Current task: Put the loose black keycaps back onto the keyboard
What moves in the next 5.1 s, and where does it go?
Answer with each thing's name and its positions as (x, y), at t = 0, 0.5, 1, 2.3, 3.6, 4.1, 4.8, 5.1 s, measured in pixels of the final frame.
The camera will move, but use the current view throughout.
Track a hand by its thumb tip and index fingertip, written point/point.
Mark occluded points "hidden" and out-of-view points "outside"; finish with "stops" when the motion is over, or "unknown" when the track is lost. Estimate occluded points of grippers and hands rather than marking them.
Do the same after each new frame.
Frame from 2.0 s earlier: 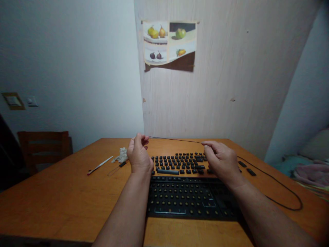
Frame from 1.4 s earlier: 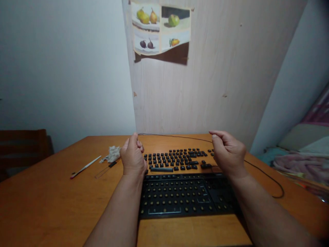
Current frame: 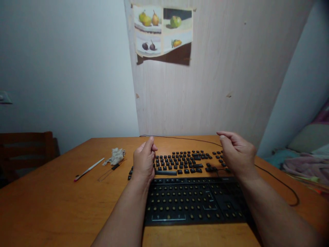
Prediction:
small black keycap: (174, 153) (174, 153) (174, 153) (172, 153) (176, 162) (180, 177) (178, 179) (178, 180)
left hand: (153, 138)/(155, 149) (146, 140)/(146, 150) (136, 139)/(137, 149) (142, 141)/(143, 151) (147, 141)/(148, 151) stops
right hand: (222, 137)/(218, 133) (232, 133)/(226, 129) (226, 132)/(221, 130) (175, 152)/(176, 149) (184, 164)/(183, 163) (188, 179)/(188, 180) (187, 181)/(187, 183) (187, 181)/(187, 183)

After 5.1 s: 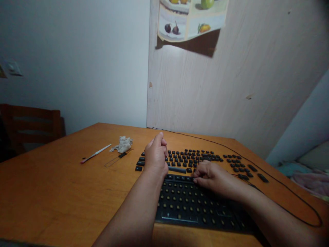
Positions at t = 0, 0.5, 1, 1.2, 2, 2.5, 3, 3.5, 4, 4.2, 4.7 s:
right hand: (198, 180)/(197, 182) (198, 181)/(198, 184) (196, 179)/(200, 185) (196, 179)/(200, 184) (203, 179)/(201, 183) (201, 184)/(202, 193) (201, 183)/(202, 191) (201, 182)/(201, 189) (208, 165)/(204, 168) (212, 160)/(207, 162) (206, 151)/(204, 153)

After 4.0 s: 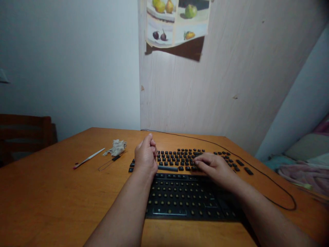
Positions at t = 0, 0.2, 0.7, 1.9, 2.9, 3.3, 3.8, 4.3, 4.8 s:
small black keycap: (179, 150) (179, 150) (179, 150) hidden (189, 151) (193, 171) (192, 177) stops
right hand: (197, 163)/(194, 165) (200, 158)/(196, 160) (196, 150)/(194, 151) unknown

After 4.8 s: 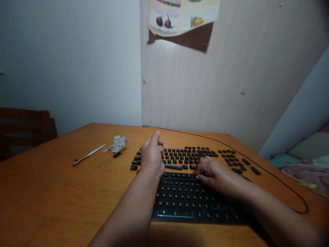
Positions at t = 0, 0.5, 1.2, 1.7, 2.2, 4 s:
left hand: (160, 132)/(160, 143) (160, 133)/(160, 143) (161, 133)/(160, 143) (161, 133)/(160, 143) (161, 133)/(160, 143) (117, 155)/(122, 160)
right hand: (200, 177)/(202, 180) (200, 177)/(201, 181) (205, 178)/(202, 183) (204, 179)/(202, 185) (204, 179)/(203, 185) (262, 187)/(258, 187)

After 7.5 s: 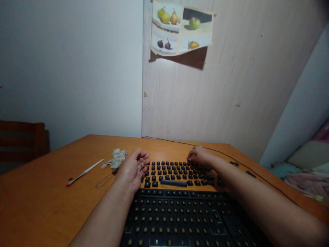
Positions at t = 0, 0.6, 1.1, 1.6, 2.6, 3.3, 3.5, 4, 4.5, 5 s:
small black keycap: (189, 159) (188, 160) (193, 161) (199, 190) (198, 191) stops
left hand: (141, 151)/(145, 155) (145, 150)/(148, 154) (160, 157)/(158, 165) (168, 176)/(166, 185) (169, 182)/(163, 190) stops
right hand: (191, 160)/(189, 159) (191, 160)/(189, 160) (196, 163)/(195, 164) (205, 190)/(205, 193) (203, 194)/(203, 197) stops

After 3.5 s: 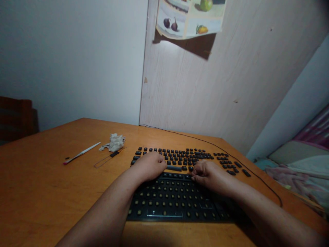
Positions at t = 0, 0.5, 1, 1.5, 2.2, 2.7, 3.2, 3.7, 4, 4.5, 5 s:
small black keycap: (192, 176) (192, 176) (193, 176) (193, 176) (193, 176) (192, 176) (193, 176) (194, 177) (194, 176) (194, 169) (185, 171)
left hand: (165, 166)/(160, 173) (164, 166)/(159, 172) (164, 166)/(159, 172) (164, 166)/(159, 172) (164, 166)/(160, 173) (165, 167)/(160, 174) (165, 167)/(160, 174) (165, 166)/(159, 173) (165, 166)/(160, 173) (169, 164)/(168, 170) (186, 174)/(185, 176)
right hand: (196, 179)/(196, 181) (196, 178)/(196, 180) (197, 177)/(197, 180) (196, 178)/(196, 180) (196, 178)/(196, 180) (195, 178)/(196, 183) (201, 185)/(193, 184) (197, 180)/(194, 182) (195, 178)/(194, 180) (196, 170)/(196, 172) (191, 176)/(186, 171)

